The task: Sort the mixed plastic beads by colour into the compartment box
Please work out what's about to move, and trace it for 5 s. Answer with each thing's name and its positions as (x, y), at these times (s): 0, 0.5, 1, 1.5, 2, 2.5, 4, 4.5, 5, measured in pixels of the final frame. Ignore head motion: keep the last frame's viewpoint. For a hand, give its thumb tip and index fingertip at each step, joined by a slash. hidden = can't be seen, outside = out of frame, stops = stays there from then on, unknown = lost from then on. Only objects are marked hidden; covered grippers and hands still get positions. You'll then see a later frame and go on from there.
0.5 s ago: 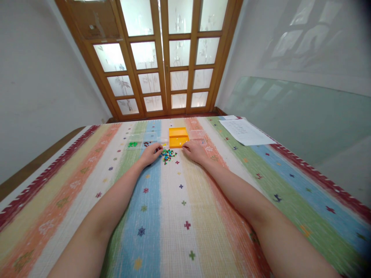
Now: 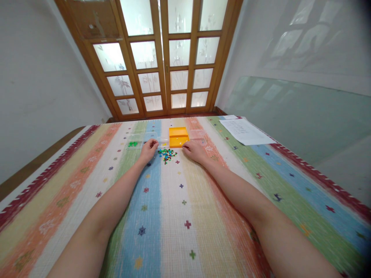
left hand: (158, 144)/(158, 145) (157, 143)/(157, 143) (156, 142)/(156, 144) (158, 144)/(159, 140) (161, 155)/(164, 155) (164, 160)/(165, 160) (160, 150)/(160, 149) (158, 143)/(158, 141) (161, 150)/(163, 149)

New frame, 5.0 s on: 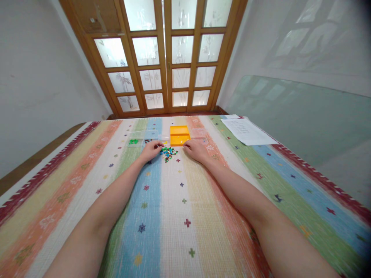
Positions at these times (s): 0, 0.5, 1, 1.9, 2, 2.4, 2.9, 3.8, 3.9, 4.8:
left hand: (162, 148)/(164, 147) (163, 158)/(166, 158) (164, 153)/(165, 153) (159, 143)/(161, 139) (160, 144)/(162, 138) (162, 154)/(164, 154) (164, 156)/(164, 157) (167, 152)/(169, 154) (167, 152)/(169, 153) (162, 147)/(164, 148)
right hand: (186, 147)/(184, 148) (186, 147)/(184, 148) (185, 147)/(184, 148) (185, 147)/(184, 148) (185, 147)/(184, 149) (185, 147)/(184, 149) (186, 147)/(185, 149) (175, 159)/(174, 159) (175, 159)/(174, 159) (182, 149)/(181, 148)

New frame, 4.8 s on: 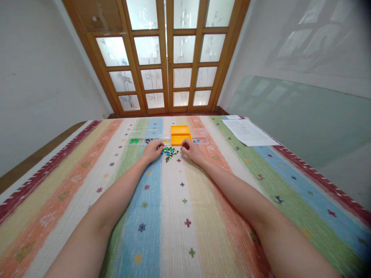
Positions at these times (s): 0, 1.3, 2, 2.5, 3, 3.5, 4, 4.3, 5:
white bead: hidden (174, 152) (181, 145) hidden hidden hidden hidden hidden hidden
right hand: (183, 148)/(182, 148) (176, 156)/(174, 156) (182, 148)/(180, 148) (189, 142)/(186, 136) (180, 156)/(178, 156) (180, 155)/(179, 155) (183, 147)/(182, 148) (189, 142)/(186, 137) (175, 160)/(172, 158)

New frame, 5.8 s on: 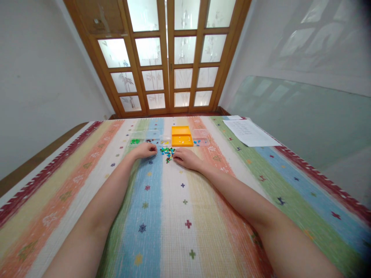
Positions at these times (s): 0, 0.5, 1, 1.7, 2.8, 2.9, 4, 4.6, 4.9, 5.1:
blue bead: hidden hidden hidden hidden hidden hidden hidden (176, 149) (187, 142) (200, 136)
left hand: (156, 154)/(156, 155) (156, 155)/(157, 155) (173, 157)/(173, 157) (164, 149)/(164, 150) (161, 154)/(164, 153) (162, 155)/(165, 154) (171, 149)/(172, 148) (175, 150)/(177, 151) (171, 150)/(173, 150) (173, 155)/(173, 155)
right hand: (175, 158)/(174, 160) (189, 143)/(187, 142) (186, 145)/(183, 145) (176, 156)/(173, 155) (189, 144)/(187, 143) (189, 142)/(187, 140) (178, 151)/(175, 150) (178, 151)/(177, 151) (188, 142)/(187, 142) (201, 137)/(200, 137)

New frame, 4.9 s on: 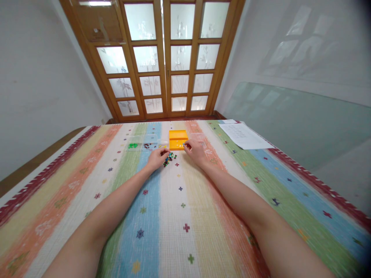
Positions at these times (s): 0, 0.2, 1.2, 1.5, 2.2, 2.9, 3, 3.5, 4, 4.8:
blue bead: (184, 145) (196, 139) hidden hidden hidden hidden hidden hidden hidden hidden
dark brown bead: hidden hidden (155, 145) (146, 144) hidden hidden hidden hidden hidden hidden
green bead: hidden hidden hidden hidden hidden hidden (161, 152) (151, 143) (134, 142) hidden
left hand: (169, 154)/(170, 154) (170, 159)/(171, 159) (155, 147)/(156, 146) (146, 144)/(146, 143) (160, 154)/(163, 151) (162, 156)/(163, 155) (162, 156)/(163, 155) (150, 145)/(152, 143) (134, 143)/(134, 141) (160, 155)/(163, 154)
right hand: (185, 146)/(184, 146) (197, 141)/(196, 141) (190, 145)/(189, 145) (188, 147)/(186, 146) (187, 148)/(185, 148) stops

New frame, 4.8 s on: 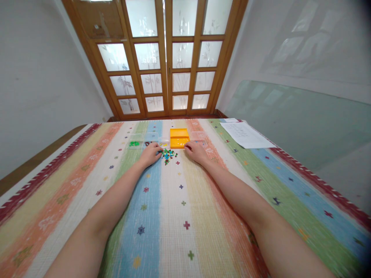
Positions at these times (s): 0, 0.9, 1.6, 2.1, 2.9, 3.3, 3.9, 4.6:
left hand: (161, 153)/(164, 152) (159, 149)/(160, 149) (131, 140)/(132, 140) (131, 141)/(132, 140) (158, 152)/(160, 152) (157, 152)/(159, 152) (147, 143)/(148, 143) (149, 144)/(150, 140)
right hand: (187, 148)/(185, 149) (186, 148)/(184, 149) (175, 160)/(170, 159) (174, 161)/(169, 159) (188, 145)/(183, 142) (197, 140)/(194, 138) (194, 142)/(190, 141) (192, 143)/(189, 142)

